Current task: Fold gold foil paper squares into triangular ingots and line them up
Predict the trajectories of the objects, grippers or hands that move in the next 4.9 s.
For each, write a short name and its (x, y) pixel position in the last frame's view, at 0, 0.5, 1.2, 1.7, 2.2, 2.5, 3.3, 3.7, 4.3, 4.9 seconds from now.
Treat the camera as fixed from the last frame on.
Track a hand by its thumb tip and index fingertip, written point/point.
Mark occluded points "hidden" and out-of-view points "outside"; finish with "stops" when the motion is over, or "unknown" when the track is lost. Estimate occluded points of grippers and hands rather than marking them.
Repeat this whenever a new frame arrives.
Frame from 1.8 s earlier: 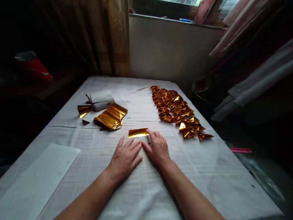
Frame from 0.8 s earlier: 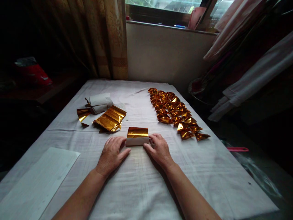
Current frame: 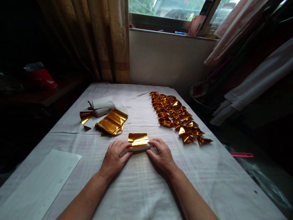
left hand: (129, 151)/(131, 145) (130, 151)/(133, 148) (127, 145)/(127, 135) (138, 163)/(140, 149) (136, 160)/(139, 149) (136, 159)/(138, 152) (136, 153)/(139, 147) (141, 160)/(142, 148) (140, 167)/(142, 149) (138, 169)/(141, 150)
right hand: (150, 150)/(148, 144) (151, 146)/(148, 143) (151, 141)/(152, 132) (153, 141)/(150, 135) (153, 152)/(147, 148) (148, 153)/(144, 151) (146, 145)/(144, 143) (145, 145)/(142, 143) (146, 160)/(147, 146) (141, 162)/(141, 146)

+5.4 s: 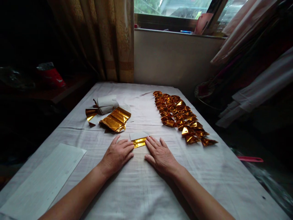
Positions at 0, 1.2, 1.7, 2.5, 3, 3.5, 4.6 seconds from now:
left hand: (133, 153)/(136, 148) (138, 140)/(137, 141) (139, 140)/(136, 142) (138, 140)/(141, 141) (142, 146)/(140, 141) (140, 145)/(143, 144) (140, 150)/(144, 146)
right hand: (145, 156)/(144, 142) (143, 140)/(142, 143) (142, 140)/(142, 141) (155, 142)/(149, 137) (152, 143)/(147, 138) (146, 145)/(145, 145) (149, 140)/(148, 141)

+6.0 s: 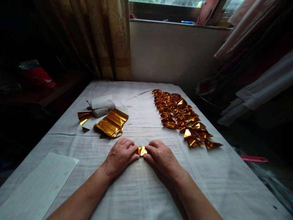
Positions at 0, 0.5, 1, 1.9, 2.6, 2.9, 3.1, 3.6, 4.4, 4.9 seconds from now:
left hand: (139, 155)/(137, 150) (138, 151)/(137, 153) (135, 148)/(135, 142) (135, 149)/(138, 147) (143, 164)/(144, 148) (134, 167)/(137, 151) (135, 153)/(135, 151) (142, 152)/(140, 148) (142, 152)/(146, 144) (140, 155)/(141, 155)
right hand: (145, 154)/(145, 153) (150, 149)/(148, 151) (149, 146)/(150, 148) (146, 158)/(146, 144) (145, 158)/(146, 143) (145, 157)/(146, 143) (148, 155)/(146, 146) (151, 154)/(147, 148) (151, 157)/(147, 153) (159, 158)/(149, 148)

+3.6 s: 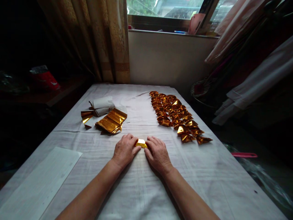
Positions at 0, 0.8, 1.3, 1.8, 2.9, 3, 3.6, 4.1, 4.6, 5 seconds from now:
gold foil paper square with white backing: (141, 144) (143, 146) (141, 142) (141, 141) (140, 141) (139, 141) (140, 141) (140, 139) stops
left hand: (139, 146)/(138, 143) (139, 146)/(143, 139) (137, 148)/(138, 149) (135, 146)/(136, 145) (140, 150)/(139, 151) (140, 150)/(139, 151) (138, 151)/(139, 152) (133, 147)/(139, 147) (135, 148)/(137, 149) (139, 152)/(142, 147)
right hand: (147, 148)/(144, 143) (147, 150)/(143, 146) (154, 151)/(145, 143) (146, 149)/(143, 148) (143, 146)/(145, 145) (145, 144)/(145, 145) (151, 136)/(149, 130) (147, 140)/(148, 142) (146, 137)/(147, 135) (147, 137)/(147, 138)

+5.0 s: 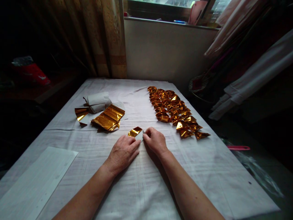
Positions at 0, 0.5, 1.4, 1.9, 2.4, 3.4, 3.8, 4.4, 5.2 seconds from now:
gold foil paper square with white backing: (137, 134) (136, 135) (136, 134) (134, 135) (133, 135) (133, 135) (132, 135) (132, 135) (132, 142)
left hand: (138, 149)/(140, 144) (138, 151)/(140, 145) (139, 151)/(142, 142) (131, 145)/(134, 142) (127, 141)/(128, 141) (131, 142)/(130, 142) (131, 142)/(130, 142) (128, 138)/(127, 142) (130, 155)/(129, 149)
right hand: (145, 134)/(145, 135) (143, 137)/(139, 137) (143, 139)/(141, 135) (143, 140)/(139, 137) (140, 141)/(137, 138) (138, 139)/(140, 139) (137, 140)/(139, 138) (135, 143)/(138, 140) (137, 152)/(137, 146)

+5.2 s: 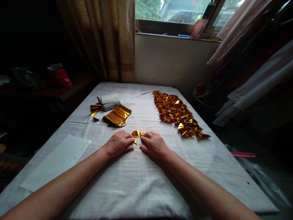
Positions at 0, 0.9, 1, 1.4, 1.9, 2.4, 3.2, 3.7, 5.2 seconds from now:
gold foil paper square with white backing: (137, 136) (138, 136) (137, 134) (137, 134) (135, 134) (137, 134) (139, 133) (137, 133) (141, 127)
left hand: (135, 147)/(134, 142) (134, 138)/(132, 140) (133, 137)/(132, 139) (132, 136)/(132, 134) (132, 136)/(135, 133) (131, 137)/(134, 134) (135, 141)/(139, 134) (132, 135)/(132, 136) (134, 126)/(133, 130)
right hand: (141, 145)/(142, 141) (142, 138)/(141, 138) (142, 136)/(142, 138) (142, 133)/(142, 133) (138, 138)/(135, 132) (139, 144)/(140, 133) (139, 144)/(140, 133) (141, 141)/(140, 132) (147, 125)/(144, 124)

